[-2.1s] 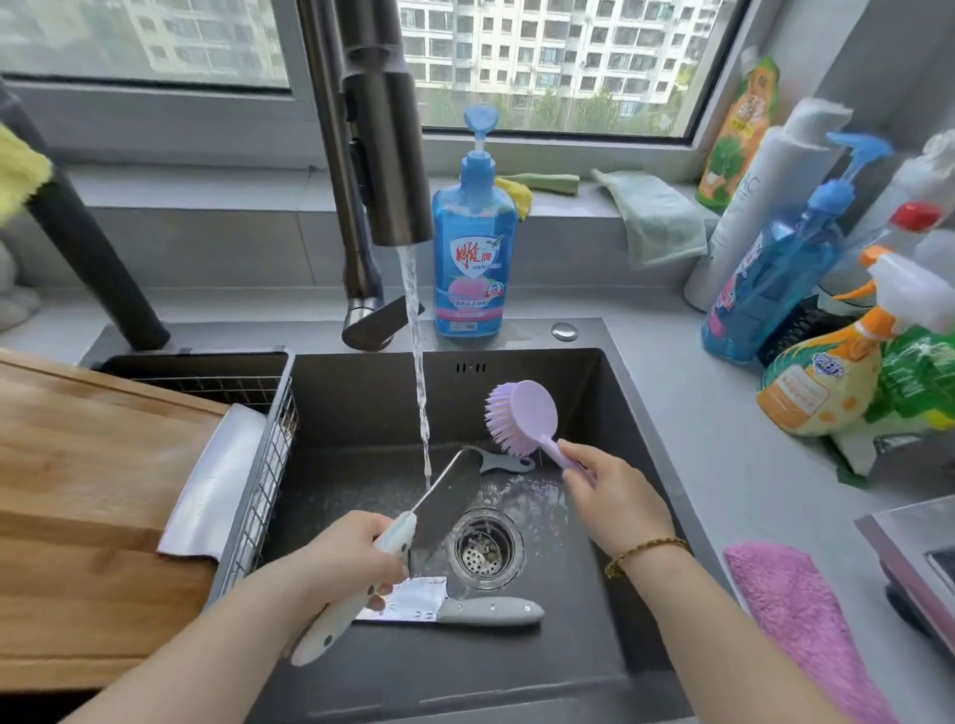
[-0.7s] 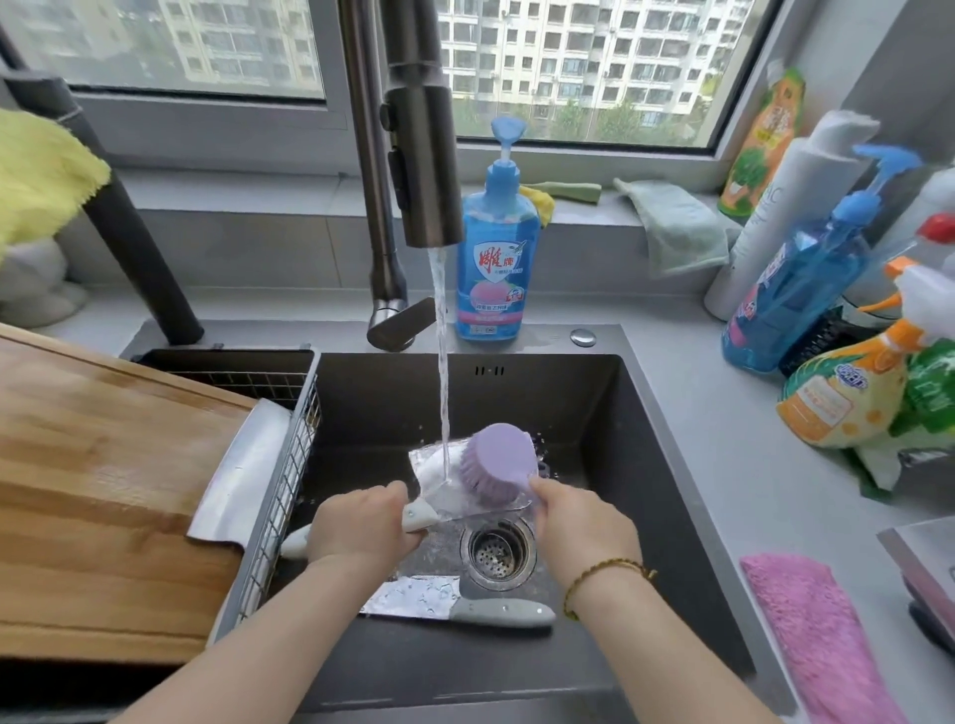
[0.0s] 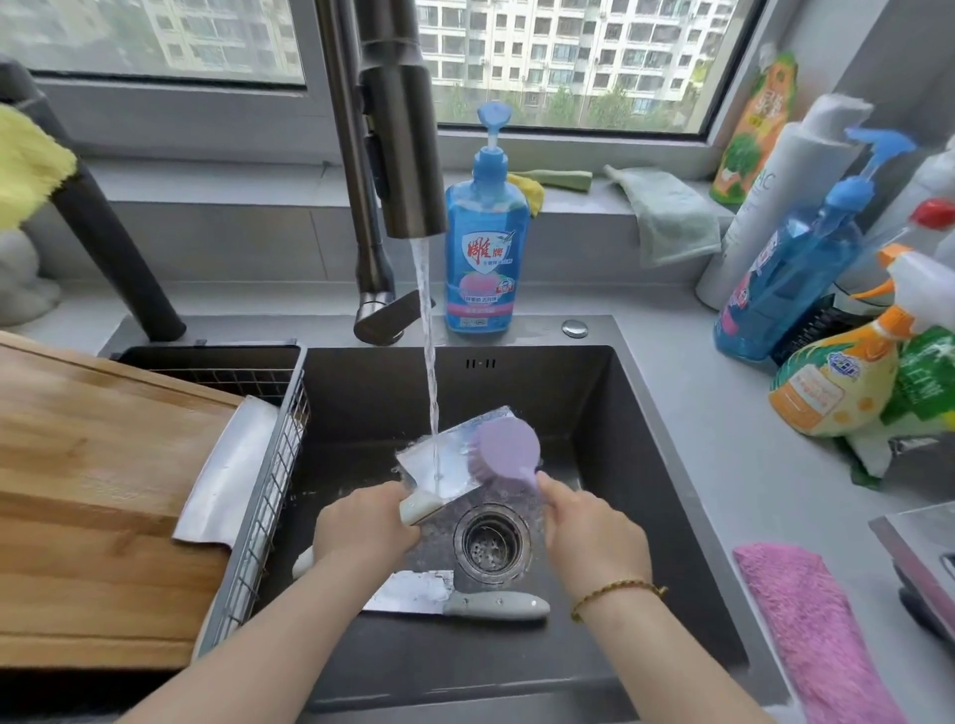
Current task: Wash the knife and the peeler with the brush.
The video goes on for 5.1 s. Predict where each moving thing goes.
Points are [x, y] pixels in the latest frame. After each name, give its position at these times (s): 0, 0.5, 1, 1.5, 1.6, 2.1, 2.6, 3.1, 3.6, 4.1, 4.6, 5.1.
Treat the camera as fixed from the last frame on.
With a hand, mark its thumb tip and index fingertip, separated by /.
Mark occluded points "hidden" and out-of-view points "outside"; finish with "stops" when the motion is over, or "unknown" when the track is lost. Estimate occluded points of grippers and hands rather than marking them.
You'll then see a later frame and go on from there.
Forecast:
purple dish brush: [533, 481] [547, 482] [515, 466] [501, 461] [470, 478] [533, 455] [532, 493] [503, 494] [562, 457] [719, 435] [712, 409] [727, 468]
white-handled cleaver: [431, 487] [434, 483] [436, 493] [437, 495] [446, 506] [440, 494] [431, 490] [424, 481] [439, 495] [425, 477] [413, 470] [437, 473]
left hand: [409, 505]/[409, 488] [412, 494]/[412, 495] [414, 507]/[410, 511] [424, 508]/[416, 510] [422, 506]/[417, 509] [420, 507]/[410, 514] [418, 511]/[407, 515] [418, 504]/[408, 498] [433, 519]/[404, 504] [413, 520]/[405, 536] [399, 494]/[415, 525] [447, 502]/[468, 506]
right hand: [553, 489]/[518, 448] [567, 494]/[529, 452] [548, 486]/[513, 468] [526, 483]/[496, 464] [518, 491]/[482, 472] [555, 459]/[536, 456] [545, 492]/[518, 483] [515, 501]/[482, 470] [567, 465]/[560, 443] [730, 446]/[721, 462] [702, 411]/[709, 419] [437, 567]/[446, 555]

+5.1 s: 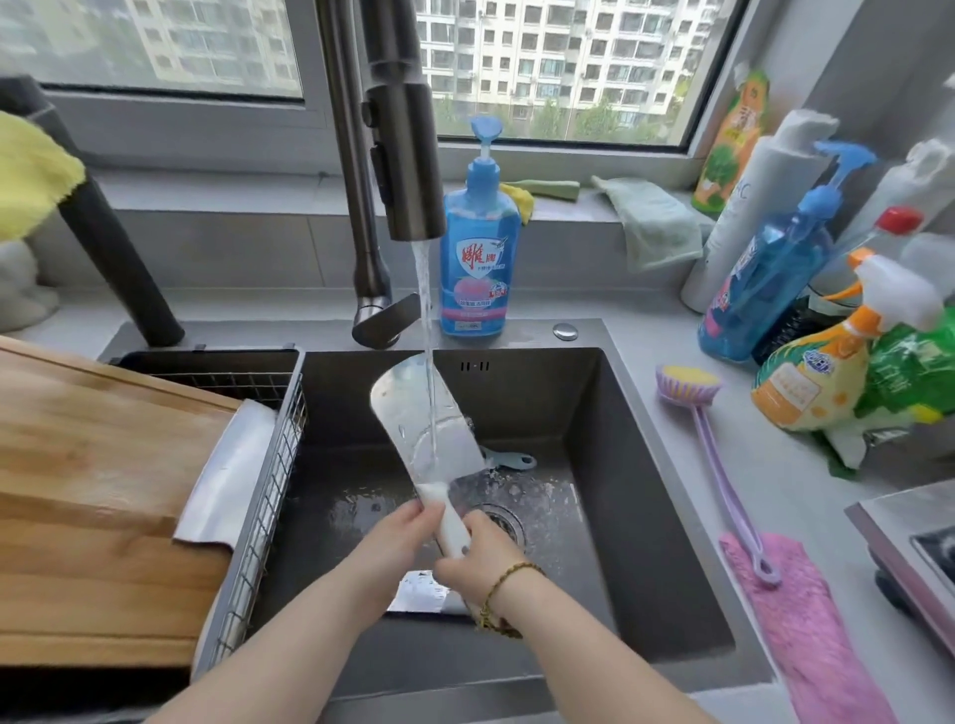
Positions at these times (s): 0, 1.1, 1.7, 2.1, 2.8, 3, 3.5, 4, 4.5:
white-handled cleaver: [436, 469] [484, 493] [463, 478] [441, 464] [397, 469] [406, 467] [398, 478] [309, 495] [203, 497]
left hand: [446, 497]/[466, 500] [453, 597]/[473, 492] [488, 511]/[497, 540] [446, 499]/[443, 506] [317, 560]/[338, 527] [342, 572]/[361, 529] [338, 607]/[354, 547] [277, 544]/[281, 508] [179, 567]/[171, 581]
right hand: [437, 560]/[445, 548] [543, 561]/[545, 554] [488, 555]/[499, 543] [445, 553]/[446, 523] [433, 572]/[438, 468] [406, 555]/[417, 448] [435, 585]/[407, 486] [341, 498]/[340, 504] [238, 468]/[221, 478]

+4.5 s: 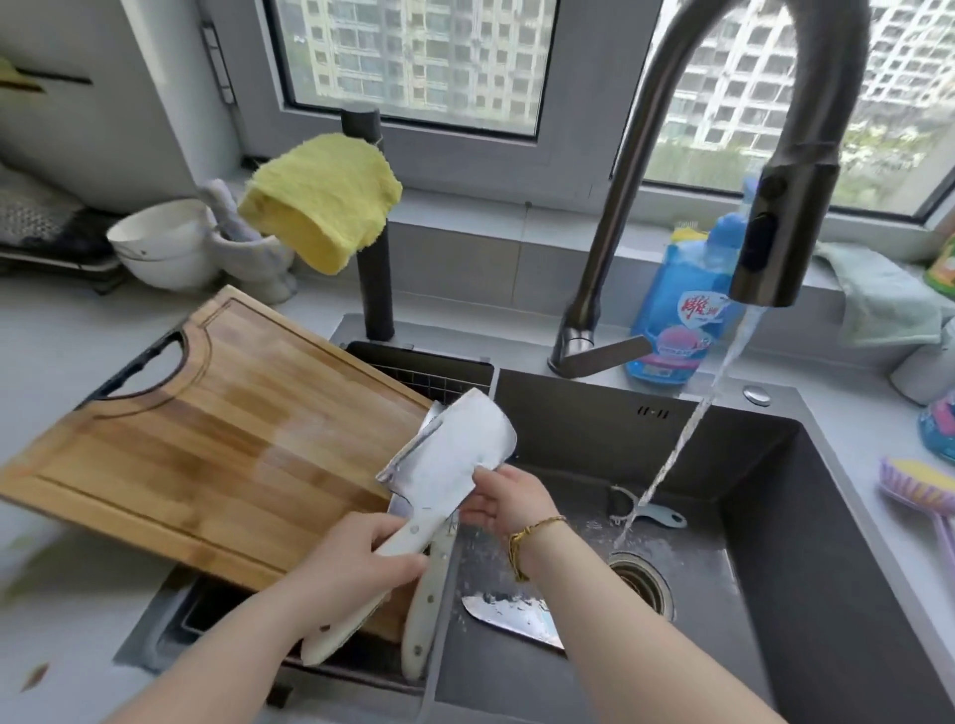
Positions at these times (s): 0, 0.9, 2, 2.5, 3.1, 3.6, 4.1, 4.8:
white-handled pointed kitchen knife: [546, 625] [546, 625] [571, 644] [570, 661] [601, 595] [606, 510] [589, 499] [551, 524]
left hand: [432, 553]/[420, 563] [428, 521]/[414, 507] [506, 519]/[497, 470] [486, 563]/[482, 516] [483, 572]/[489, 535] [651, 604]/[645, 636] [612, 588]/[614, 581] [606, 565]/[594, 559]
right hand: [466, 471]/[460, 478] [470, 502]/[465, 494] [605, 630]/[610, 604] [598, 642]/[593, 635] [633, 599]/[670, 606] [655, 544]/[632, 564] [861, 557]/[841, 556] [933, 550]/[948, 567]

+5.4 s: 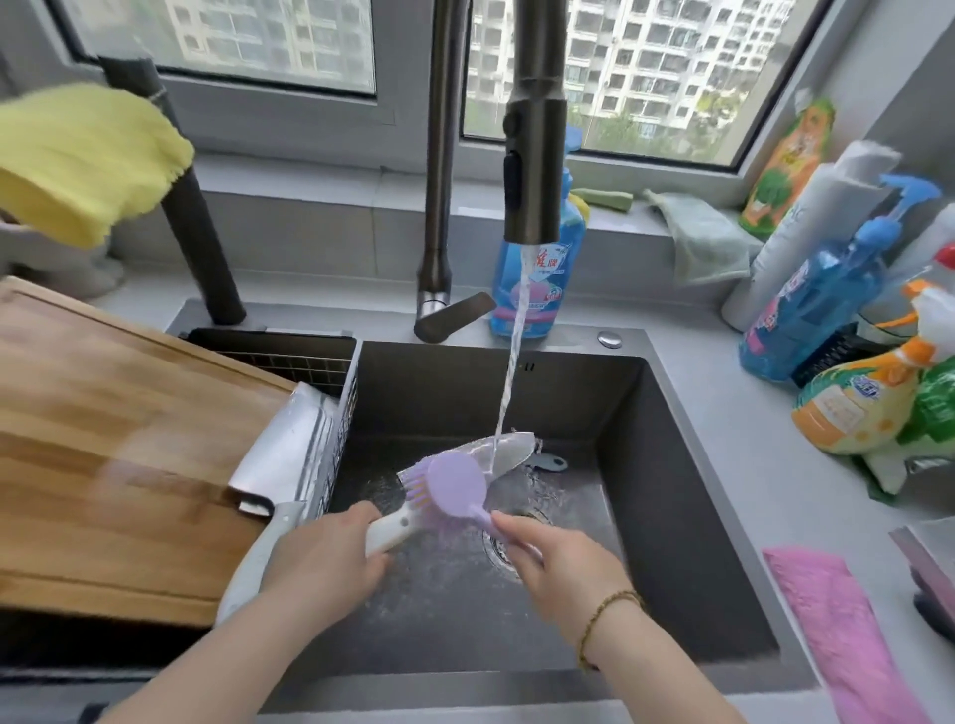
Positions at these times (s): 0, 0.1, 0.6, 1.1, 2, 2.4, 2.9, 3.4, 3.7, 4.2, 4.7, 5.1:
purple dish brush: [492, 524] [523, 494] [464, 486] [472, 478] [531, 501] [577, 495] [599, 488] [564, 497] [558, 483] [523, 505] [551, 465] [524, 501]
white-handled pointed kitchen knife: [418, 500] [420, 504] [395, 501] [383, 486] [460, 481] [493, 485] [482, 496] [479, 475] [486, 483] [459, 474] [479, 473] [460, 482]
left hand: [398, 530]/[385, 509] [390, 537]/[381, 510] [375, 533]/[367, 515] [363, 519]/[354, 509] [453, 523]/[443, 514] [453, 530]/[463, 516] [461, 547]/[438, 508] [457, 508]/[465, 534] [455, 500]/[467, 548] [443, 496]/[451, 541] [454, 499]/[463, 543] [444, 493]/[460, 546]
right hand: [504, 527]/[479, 501] [522, 488]/[504, 471] [476, 488]/[448, 469] [477, 478]/[454, 459] [550, 505]/[520, 476] [584, 501]/[555, 469] [601, 490]/[580, 467] [570, 522]/[555, 483] [562, 486]/[547, 458] [524, 502]/[505, 485] [549, 461]/[533, 448] [528, 497]/[504, 473]

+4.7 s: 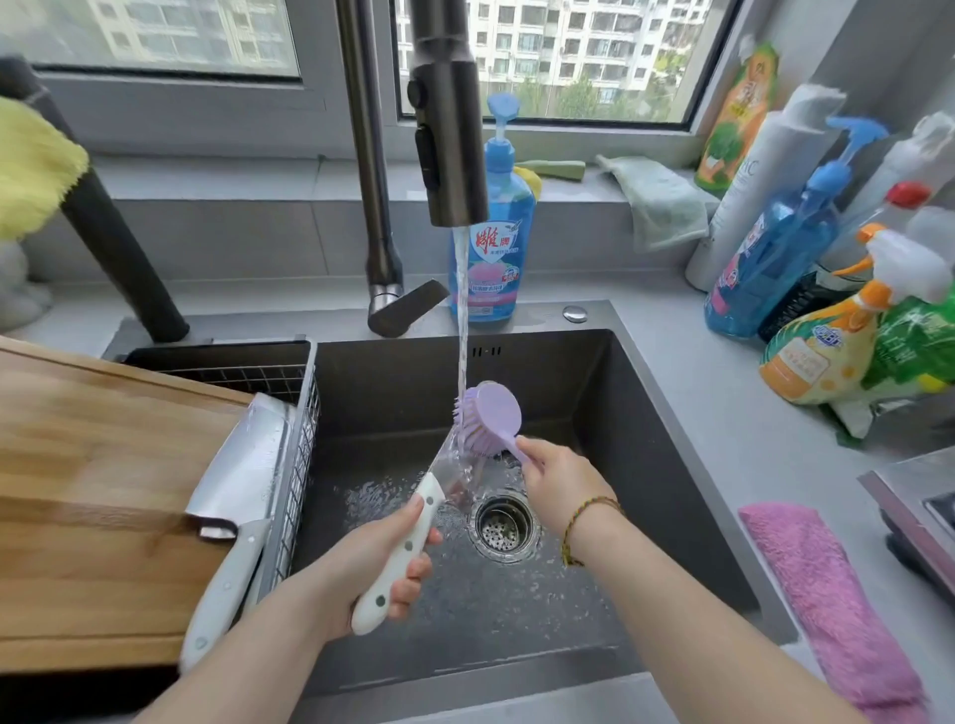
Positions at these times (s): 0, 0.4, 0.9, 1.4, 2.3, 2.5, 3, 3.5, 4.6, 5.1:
purple dish brush: [519, 452] [492, 494] [529, 441] [589, 403] [503, 473] [515, 467] [483, 502] [523, 465] [501, 494] [521, 453]
white-handled pointed kitchen knife: [445, 470] [426, 481] [458, 476] [443, 459] [418, 482] [426, 485] [412, 480] [433, 480] [432, 468] [461, 482]
left hand: [422, 499]/[435, 544] [410, 495]/[431, 547] [421, 497]/[449, 554] [425, 496]/[408, 530] [395, 516]/[388, 498] [399, 518]/[391, 500] [402, 511]/[394, 497] [411, 520]/[397, 508] [417, 499]/[440, 524] [428, 518]/[458, 547]
right hand: [517, 449]/[501, 436] [496, 489]/[471, 466] [530, 442]/[513, 418] [592, 414]/[583, 384] [507, 474]/[482, 460] [517, 465]/[497, 453] [495, 511]/[463, 478] [530, 474]/[502, 447] [503, 504]/[480, 473] [516, 453]/[500, 440]

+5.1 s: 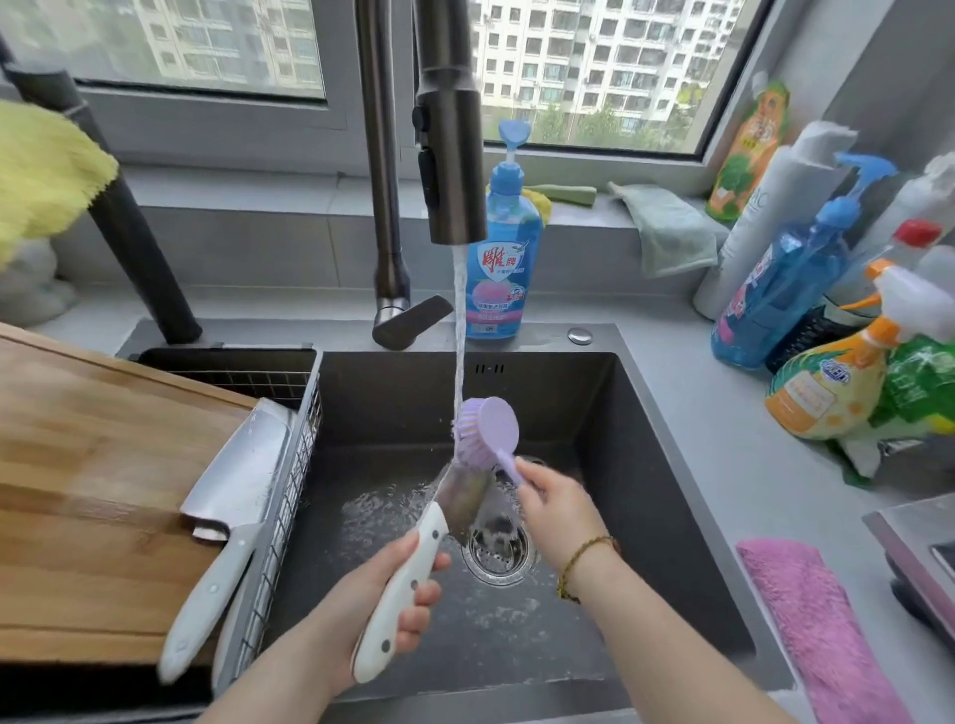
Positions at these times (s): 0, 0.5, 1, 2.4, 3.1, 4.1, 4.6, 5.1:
purple dish brush: [515, 472] [503, 488] [476, 500] [704, 422] [712, 452] stops
white-handled pointed kitchen knife: [452, 497] [445, 496] [421, 487] [431, 490] [427, 511] [506, 498] [509, 490] [477, 495]
left hand: [417, 531]/[445, 564] [412, 524]/[441, 556] [403, 512]/[434, 544] [413, 534]/[416, 506] [409, 564]/[408, 554] [463, 573]/[484, 481] [445, 497]/[449, 421] [434, 516]/[449, 500]
right hand: [510, 472]/[495, 457] [505, 486]/[486, 466] [473, 504]/[456, 478] [677, 417]/[685, 406] [496, 529]/[505, 441] [529, 516]/[533, 513] [528, 503]/[530, 494] [489, 513]/[507, 507]

